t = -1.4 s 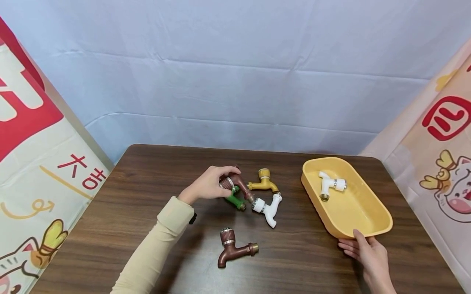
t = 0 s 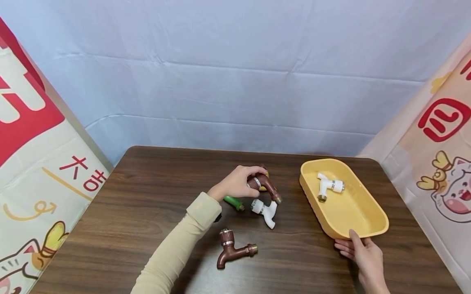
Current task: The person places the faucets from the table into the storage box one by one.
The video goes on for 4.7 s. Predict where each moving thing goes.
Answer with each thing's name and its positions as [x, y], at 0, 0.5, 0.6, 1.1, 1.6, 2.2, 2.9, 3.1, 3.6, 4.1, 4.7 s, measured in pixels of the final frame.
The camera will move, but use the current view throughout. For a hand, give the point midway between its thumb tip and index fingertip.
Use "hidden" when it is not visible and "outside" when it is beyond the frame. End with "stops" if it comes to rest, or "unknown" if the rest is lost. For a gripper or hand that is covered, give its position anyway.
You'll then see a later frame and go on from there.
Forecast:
brown faucet: [263, 182] [266, 182] [267, 181] [271, 178] [278, 173] [285, 171] [297, 171] [299, 171] [303, 169] [307, 170] [312, 174]
left hand: [269, 183] [271, 182] [272, 182] [277, 179] [282, 174] [290, 173] [301, 172] [304, 172] [307, 171] [311, 171] [316, 173]

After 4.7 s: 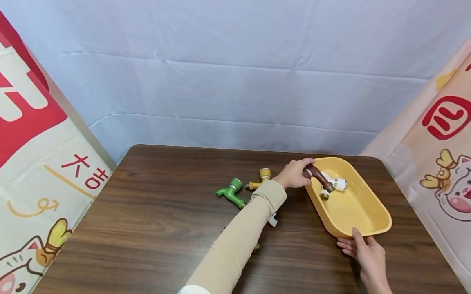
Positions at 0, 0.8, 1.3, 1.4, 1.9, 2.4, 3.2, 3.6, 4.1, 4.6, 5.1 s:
left hand: [319, 171] [320, 175] [321, 177] [321, 177] [321, 174] [320, 175] [316, 174] [313, 175] [311, 177] [306, 179] [301, 182]

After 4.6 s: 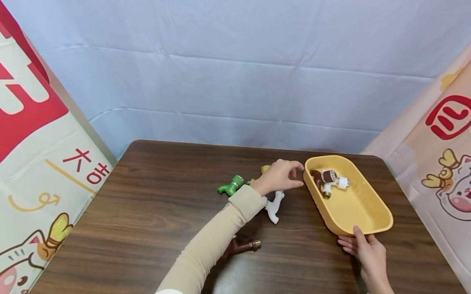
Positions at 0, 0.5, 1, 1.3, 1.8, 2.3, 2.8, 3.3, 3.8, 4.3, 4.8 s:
left hand: [308, 177] [303, 180] [301, 184] [299, 186] [294, 189] [290, 192] [288, 196] [280, 202] [271, 206] [263, 209] [257, 222]

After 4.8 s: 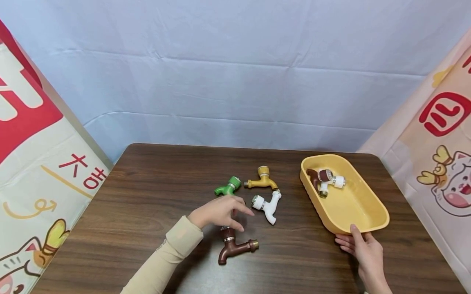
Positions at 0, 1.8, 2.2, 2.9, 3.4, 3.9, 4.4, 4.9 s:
left hand: [254, 223] [241, 242] [238, 243] [235, 243] [236, 241] [238, 240] stops

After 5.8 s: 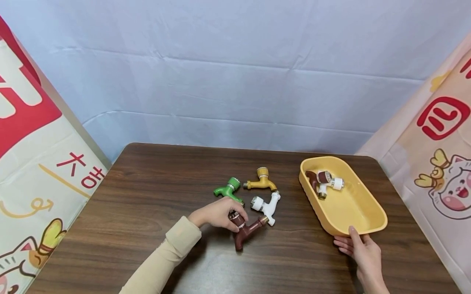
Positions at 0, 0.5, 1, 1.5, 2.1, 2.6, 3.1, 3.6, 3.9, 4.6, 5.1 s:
brown faucet: [244, 229] [250, 220] [255, 214] [260, 205] [269, 198] [278, 192] [285, 188] [292, 184] [296, 183] [308, 183] [314, 182]
left hand: [248, 226] [255, 217] [259, 209] [264, 204] [272, 197] [282, 192] [289, 188] [296, 183] [299, 182] [311, 183] [318, 182]

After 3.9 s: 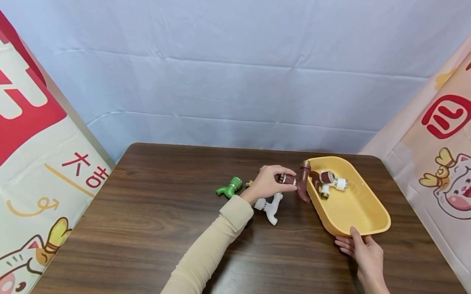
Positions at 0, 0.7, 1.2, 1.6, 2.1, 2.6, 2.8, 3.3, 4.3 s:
brown faucet: [298, 182] [310, 183] [316, 182] [318, 181] [319, 179] [323, 180] [325, 183] [330, 186] [339, 199]
left hand: [301, 181] [314, 182] [320, 181] [323, 180] [323, 179] [327, 180] [329, 182] [334, 185] [343, 195]

